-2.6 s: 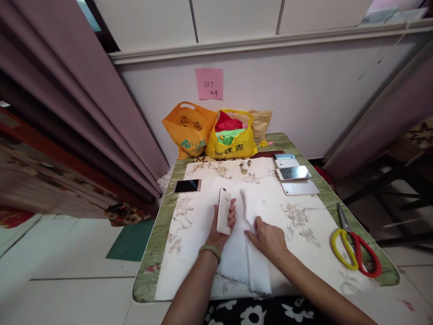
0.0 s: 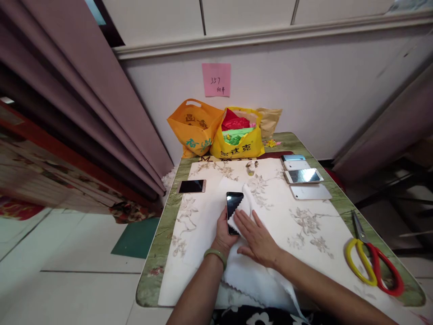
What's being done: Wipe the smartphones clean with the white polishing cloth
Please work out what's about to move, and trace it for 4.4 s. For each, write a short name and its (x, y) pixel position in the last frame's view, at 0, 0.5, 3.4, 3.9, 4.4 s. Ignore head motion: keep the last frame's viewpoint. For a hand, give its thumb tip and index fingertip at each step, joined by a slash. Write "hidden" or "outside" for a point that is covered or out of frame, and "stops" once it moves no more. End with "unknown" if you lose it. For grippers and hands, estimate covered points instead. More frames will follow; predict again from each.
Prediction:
right hand: (236, 248)/(235, 216) (236, 216)/(239, 194) (221, 209)/(220, 192) (229, 210)/(232, 192) (219, 218)/(217, 198)

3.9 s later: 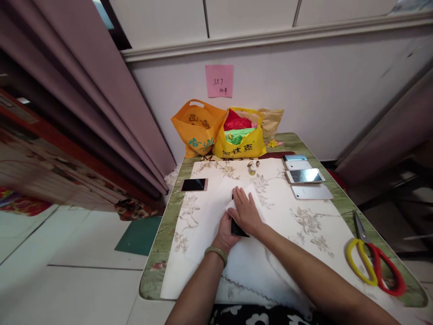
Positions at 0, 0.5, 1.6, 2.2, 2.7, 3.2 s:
left hand: (236, 206)/(245, 203) (230, 209)/(237, 202) (224, 214)/(226, 205) (231, 203)/(242, 202) (230, 208)/(237, 204) unknown
right hand: (230, 208)/(234, 190) (220, 215)/(218, 196) (224, 230)/(222, 205) (269, 202)/(270, 204) (243, 207)/(240, 209) (219, 217)/(220, 198)

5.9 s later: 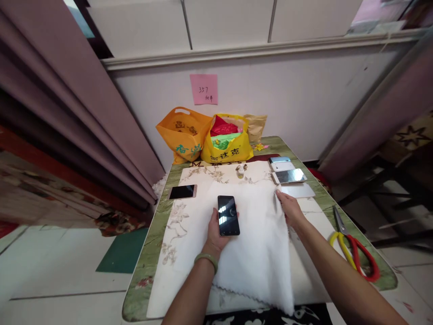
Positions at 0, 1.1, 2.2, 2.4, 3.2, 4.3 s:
white polishing cloth: (252, 244) (234, 255) (234, 265) (233, 259) (245, 256) (252, 271)
left hand: (218, 208)/(230, 205) (217, 213)/(222, 208) (217, 223)/(220, 213) unknown
right hand: (276, 192)/(274, 198) (207, 233)/(205, 212) (216, 242)/(214, 218) (209, 228)/(206, 207) (251, 219)/(258, 201) (268, 255)/(266, 242)

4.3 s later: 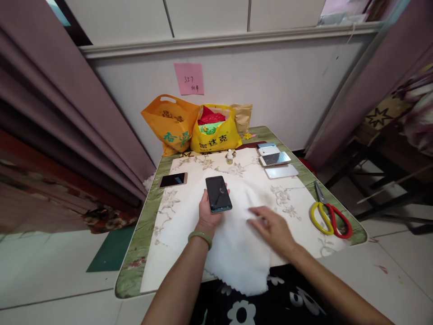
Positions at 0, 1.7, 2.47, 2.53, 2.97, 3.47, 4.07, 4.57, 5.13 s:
white-backed smartphone with black screen: (219, 193) hidden hidden hidden hidden hidden hidden (217, 203) (216, 199)
white polishing cloth: (238, 238) (220, 233) (220, 232) (219, 233) (221, 231) (222, 228) (222, 228) (224, 236) (223, 233)
left hand: (206, 189)/(218, 182) (204, 203)/(217, 197) (214, 196)/(221, 195) (214, 194)/(219, 192) (212, 199)/(216, 195) (208, 205)/(220, 202) (211, 197)/(214, 191) (213, 195)/(221, 192) (209, 196)/(217, 192)
right hand: (252, 222)/(251, 213) (197, 208)/(195, 191) (202, 194)/(202, 196) (199, 197)/(198, 198) (202, 212)/(204, 193) (210, 203)/(217, 185) (208, 209)/(207, 189) (224, 209)/(222, 192) (208, 214)/(207, 194)

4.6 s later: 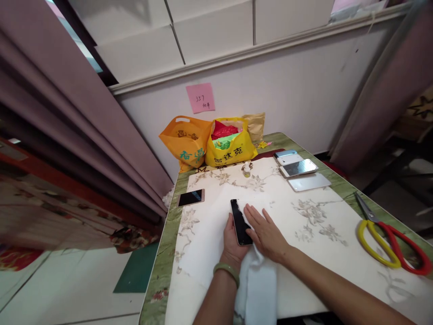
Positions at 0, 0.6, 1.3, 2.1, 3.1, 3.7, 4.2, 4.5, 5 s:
right hand: (249, 229)/(244, 210) (233, 238)/(229, 213) (262, 242)/(254, 229) (243, 224)/(246, 225) (240, 202)/(244, 204) (233, 204)/(237, 205) (247, 197)/(252, 199) (250, 216)/(254, 217) (230, 210)/(234, 210)

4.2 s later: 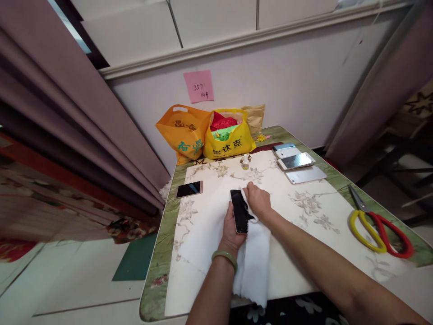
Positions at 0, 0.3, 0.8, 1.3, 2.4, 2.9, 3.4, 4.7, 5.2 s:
white polishing cloth: (250, 247) (252, 253) (250, 252) (251, 246) (251, 251) (254, 249) (269, 250) (256, 254) (253, 256)
right hand: (245, 189)/(250, 190) (247, 206)/(251, 208) (228, 201)/(232, 201) (244, 184)/(248, 186) (231, 199)/(234, 201) (260, 188)/(261, 194) (310, 189)/(306, 201) (239, 200)/(240, 202) (246, 228)/(245, 228)

